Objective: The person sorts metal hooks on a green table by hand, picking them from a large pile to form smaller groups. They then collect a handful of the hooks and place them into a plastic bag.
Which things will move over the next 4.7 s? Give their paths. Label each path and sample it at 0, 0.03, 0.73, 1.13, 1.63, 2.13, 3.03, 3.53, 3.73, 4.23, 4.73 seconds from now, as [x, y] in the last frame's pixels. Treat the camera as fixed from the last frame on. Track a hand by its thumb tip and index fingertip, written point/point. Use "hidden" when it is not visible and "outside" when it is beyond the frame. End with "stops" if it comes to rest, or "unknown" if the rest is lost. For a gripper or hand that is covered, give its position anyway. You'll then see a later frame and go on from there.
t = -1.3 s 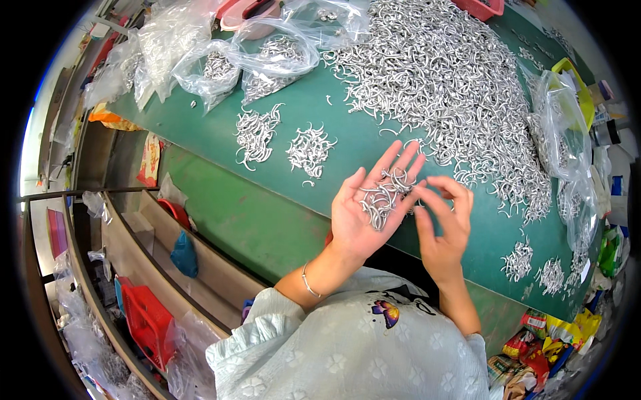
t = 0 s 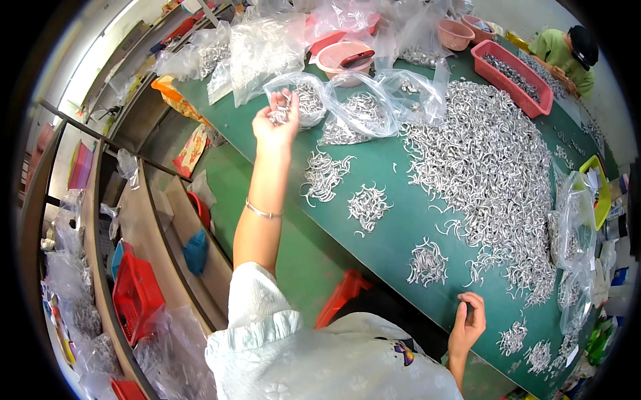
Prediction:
bunch of silver metal hooks: [324, 175] [324, 175] [324, 175] [324, 175] [316, 173] [309, 176] [322, 165] [319, 153] [315, 153] [308, 152] [306, 140]
left hand: [266, 108]/[272, 95] [265, 103]/[272, 90] [281, 99]/[286, 94] [333, 177]/[329, 156] [283, 184]/[272, 170] [299, 200]/[281, 189] [300, 183]/[287, 163] [293, 145]/[313, 133] [304, 140]/[324, 131] [310, 143]/[314, 138] [296, 131]/[295, 126]
right hand: [463, 304]/[461, 298] [462, 304]/[461, 298] [447, 297]/[444, 293] [375, 219]/[376, 190] [318, 178]/[338, 157] [303, 197]/[314, 164] [315, 161]/[319, 156] [326, 134]/[319, 138] [315, 143]/[317, 140] [305, 163]/[310, 143] [326, 144]/[325, 132]

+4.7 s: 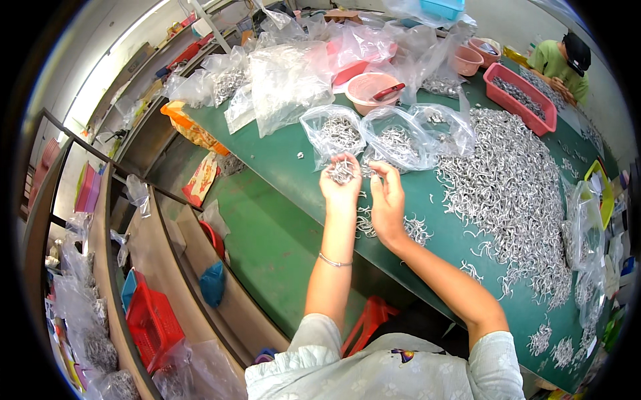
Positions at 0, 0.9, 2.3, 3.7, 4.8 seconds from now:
small bunch of silver metal hooks: [366, 222] [366, 222] [352, 231] [359, 257] [328, 116]
left hand: [329, 163]/[328, 158] [331, 118]/[331, 119] [338, 245]/[323, 233] [354, 256]/[351, 237] [314, 102]/[325, 104]
right hand: [370, 178]/[368, 166] [378, 200]/[379, 189] [349, 221]/[348, 208] [353, 257]/[346, 245] [480, 316]/[478, 314]

